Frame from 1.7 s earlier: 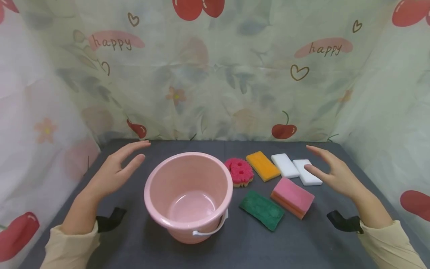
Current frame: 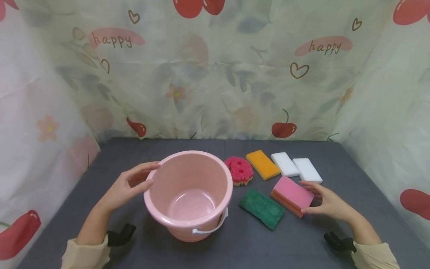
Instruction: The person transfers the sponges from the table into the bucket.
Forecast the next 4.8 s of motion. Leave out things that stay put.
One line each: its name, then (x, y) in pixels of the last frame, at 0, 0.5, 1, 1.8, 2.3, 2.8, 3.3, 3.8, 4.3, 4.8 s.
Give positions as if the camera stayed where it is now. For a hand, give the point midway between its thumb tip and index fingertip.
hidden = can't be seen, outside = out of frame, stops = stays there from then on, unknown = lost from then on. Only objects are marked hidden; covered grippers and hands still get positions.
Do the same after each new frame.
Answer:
pink rectangular sponge: (292, 196) (293, 195) (292, 189) (284, 173) (279, 162) (272, 153) (261, 147) (242, 148) (227, 153) (213, 159)
right hand: (297, 193) (298, 192) (298, 187) (291, 173) (287, 163) (283, 156) (273, 151) (256, 152) (241, 156) (226, 161)

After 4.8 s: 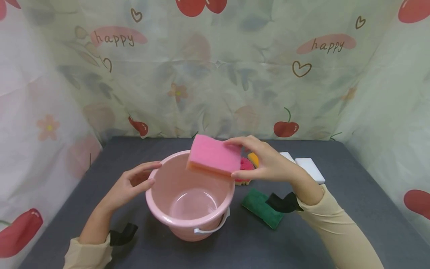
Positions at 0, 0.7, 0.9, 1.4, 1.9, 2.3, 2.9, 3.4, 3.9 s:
pink rectangular sponge: (214, 158) (198, 173) (196, 176) (192, 181) (190, 185) (187, 187) (186, 197) (198, 201) (198, 201)
right hand: (228, 160) (211, 172) (209, 173) (204, 178) (202, 180) (200, 184) (199, 186) (200, 184) (218, 169)

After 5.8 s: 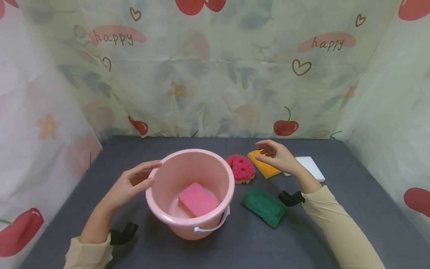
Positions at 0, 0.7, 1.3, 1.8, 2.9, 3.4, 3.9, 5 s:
round pink and yellow smiley sponge: (241, 169) (241, 169) (241, 169) (241, 166) (243, 153) (243, 140) (245, 134) (229, 140)
right hand: (254, 151) (247, 161) (244, 164) (245, 161) (250, 149) (254, 139) (256, 134) (250, 133)

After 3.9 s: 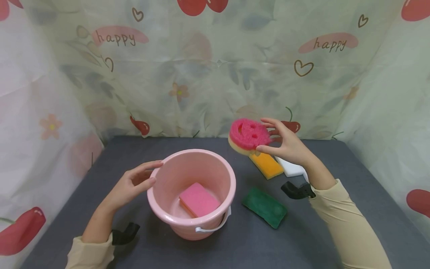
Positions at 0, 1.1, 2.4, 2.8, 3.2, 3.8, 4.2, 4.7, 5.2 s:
round pink and yellow smiley sponge: (249, 137) (241, 136) (209, 169) (207, 175) (204, 178) (203, 179) (201, 180) (200, 182) (208, 192)
right hand: (257, 135) (252, 134) (221, 162) (217, 168) (214, 171) (211, 173) (209, 175) stops

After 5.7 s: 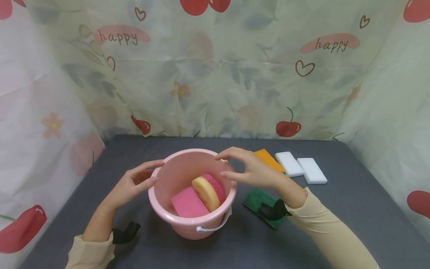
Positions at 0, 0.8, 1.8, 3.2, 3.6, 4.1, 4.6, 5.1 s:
orange rectangular sponge: (269, 161) (269, 161) (269, 161) (268, 160) (268, 156) (267, 153) (265, 146) (262, 145)
right hand: (219, 168) (251, 150) (269, 158) (270, 161) (271, 158) (270, 154) (269, 149) (266, 147)

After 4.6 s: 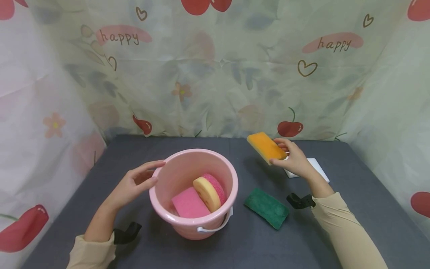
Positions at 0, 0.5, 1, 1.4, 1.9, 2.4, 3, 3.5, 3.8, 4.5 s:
orange rectangular sponge: (267, 148) (264, 146) (262, 145) (260, 143) (255, 141) (249, 142) (234, 150) (221, 162) (212, 168) (201, 178)
right hand: (270, 150) (268, 147) (267, 147) (265, 146) (262, 144) (258, 146) (247, 154) (234, 165) (226, 170) (214, 179)

